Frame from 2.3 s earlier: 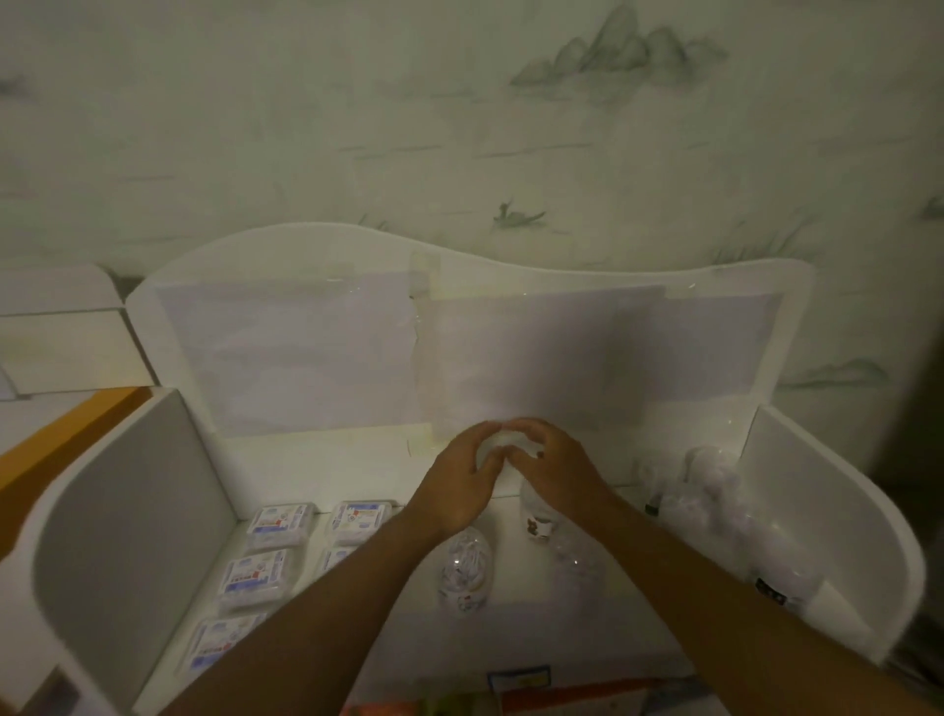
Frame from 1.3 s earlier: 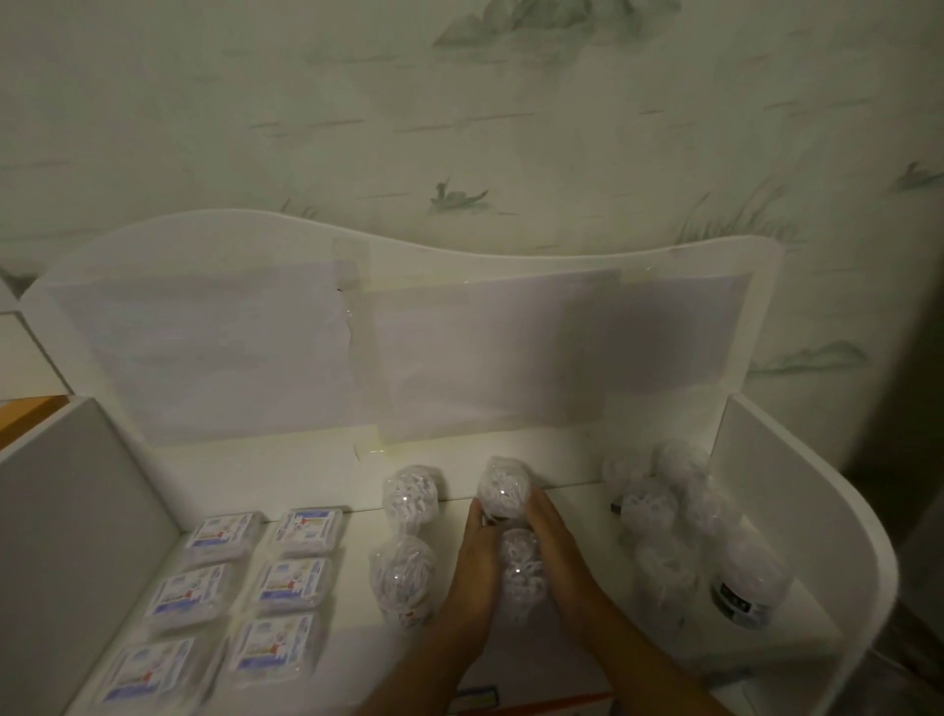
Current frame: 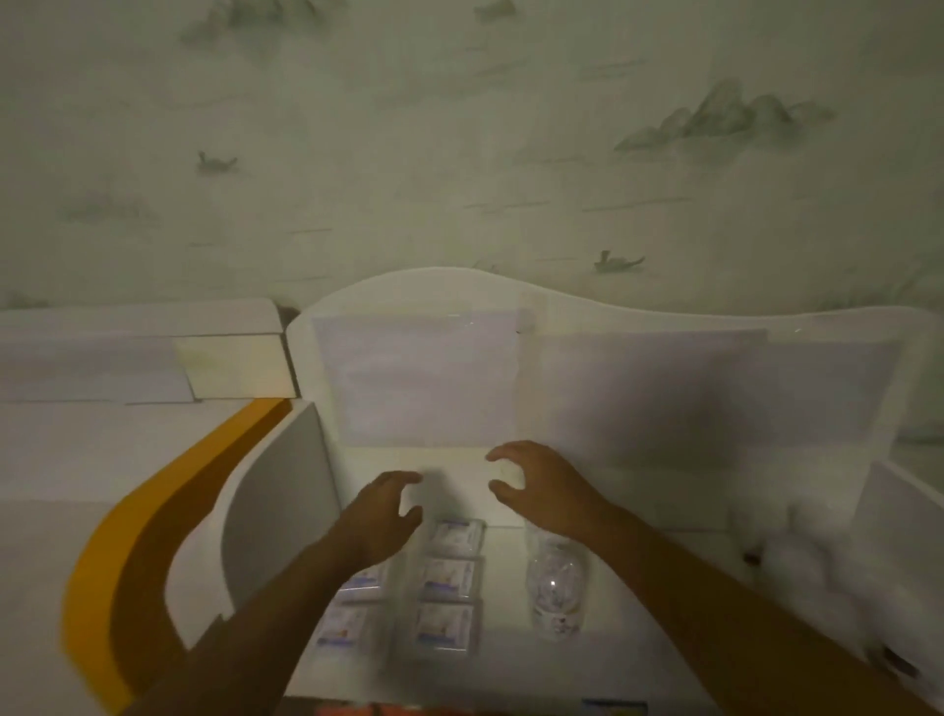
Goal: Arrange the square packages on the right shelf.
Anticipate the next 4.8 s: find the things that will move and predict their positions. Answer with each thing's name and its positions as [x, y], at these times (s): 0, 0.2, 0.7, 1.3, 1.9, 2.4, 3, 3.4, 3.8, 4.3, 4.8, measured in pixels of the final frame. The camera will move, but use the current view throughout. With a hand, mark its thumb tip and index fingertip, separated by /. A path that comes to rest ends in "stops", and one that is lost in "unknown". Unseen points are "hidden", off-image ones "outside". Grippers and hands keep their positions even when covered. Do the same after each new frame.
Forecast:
left hand: [423, 502]/[419, 471] [379, 533]/[386, 529] [353, 558]/[348, 530] [350, 552]/[344, 532] [348, 555]/[347, 534] [334, 544]/[349, 536] [341, 539]/[349, 522] [343, 537]/[350, 516] [350, 537]/[345, 508] [438, 533]/[432, 500] [439, 547]/[423, 520]
right hand: [491, 482]/[487, 456] [402, 521]/[409, 486] [353, 564]/[383, 521] [370, 553]/[380, 517] [368, 559]/[381, 530] [373, 548]/[397, 520] [370, 541]/[393, 515] unknown

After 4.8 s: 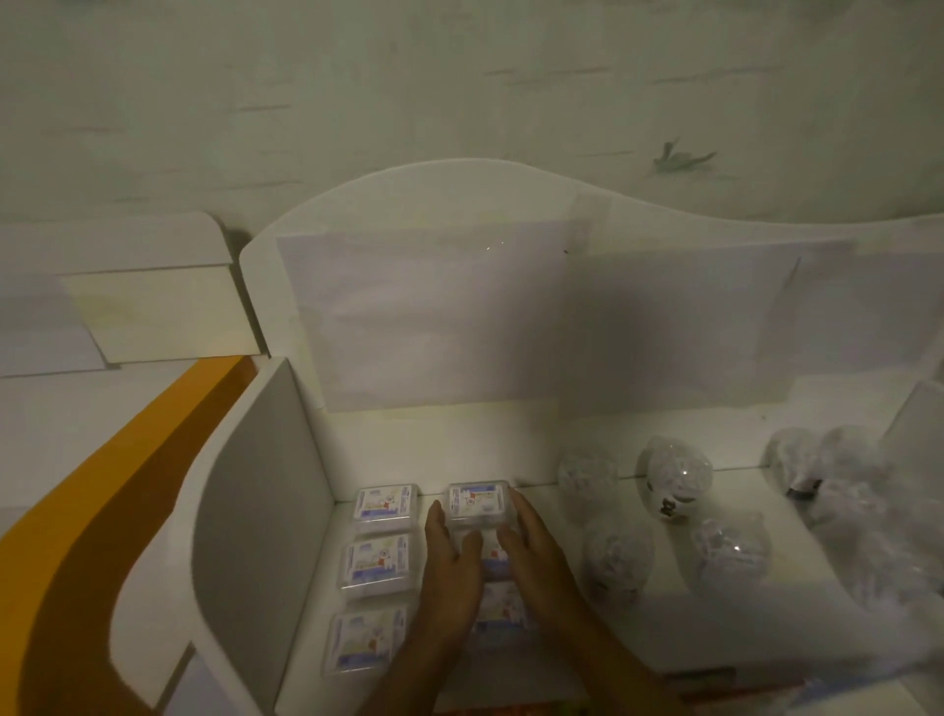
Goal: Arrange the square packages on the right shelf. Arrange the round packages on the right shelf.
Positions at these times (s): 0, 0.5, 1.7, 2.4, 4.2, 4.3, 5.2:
round clear tub of floss picks: [850, 505] [850, 505] [850, 505] [850, 505] [842, 499] [841, 499] [827, 502]
round clear tub of floss picks: [894, 568] [894, 568] [894, 568] [894, 568] [915, 562] [914, 561] [899, 564]
left hand: [471, 524]/[443, 492] [483, 522]/[444, 482] [479, 532]/[453, 492] [478, 425]/[485, 386] [821, 481]/[819, 459] [828, 468]/[823, 457] [798, 485]/[793, 464]
right hand: [500, 526]/[500, 496] [498, 523]/[507, 481] [490, 537]/[509, 486] [517, 428]/[519, 391] unknown

